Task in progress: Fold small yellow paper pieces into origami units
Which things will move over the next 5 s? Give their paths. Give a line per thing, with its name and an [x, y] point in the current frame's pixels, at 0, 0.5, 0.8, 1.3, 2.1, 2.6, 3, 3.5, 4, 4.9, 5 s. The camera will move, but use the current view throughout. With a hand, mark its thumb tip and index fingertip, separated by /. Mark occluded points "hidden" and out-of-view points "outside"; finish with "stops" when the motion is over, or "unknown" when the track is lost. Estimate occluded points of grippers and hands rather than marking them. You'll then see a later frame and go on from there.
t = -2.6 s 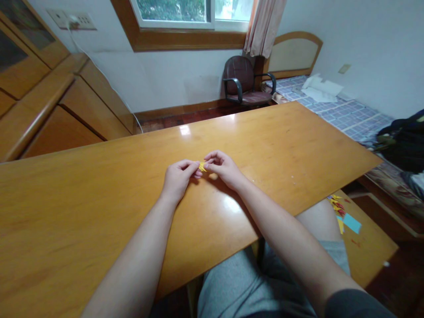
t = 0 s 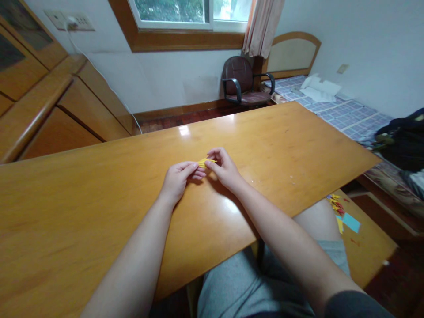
left hand: [199, 165]/[202, 168] [197, 162]/[204, 167] [201, 165]/[200, 165] [199, 165]/[198, 166] [197, 162]/[196, 163] [199, 164]/[197, 161] [201, 164]/[197, 163] [200, 165]/[196, 160] [201, 166]/[199, 169] stops
right hand: [206, 163]/[209, 156] [208, 161]/[212, 155] [209, 161]/[212, 155] [203, 166]/[202, 163] [202, 167]/[201, 161] [206, 162]/[207, 163] [209, 162]/[207, 159] [206, 164]/[204, 165] [206, 166]/[203, 166] stops

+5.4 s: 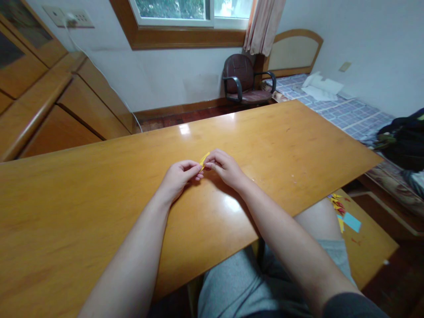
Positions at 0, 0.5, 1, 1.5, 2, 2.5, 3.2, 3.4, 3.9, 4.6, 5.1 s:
right hand: [206, 164]/[206, 167] [206, 163]/[206, 166] [206, 162]/[205, 162] [206, 161]/[204, 162] [204, 163]/[205, 155] [204, 163]/[208, 153] [204, 162]/[210, 152] stops

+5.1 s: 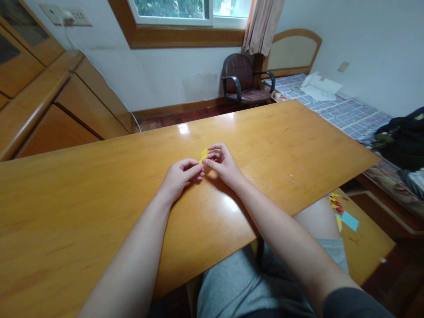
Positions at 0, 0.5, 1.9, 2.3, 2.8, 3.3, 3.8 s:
right hand: [203, 161]/[211, 151] [205, 161]/[203, 160] [202, 162]/[207, 150] [206, 158]/[211, 151] [206, 156]/[211, 149] [206, 156]/[212, 148] [205, 155]/[206, 150]

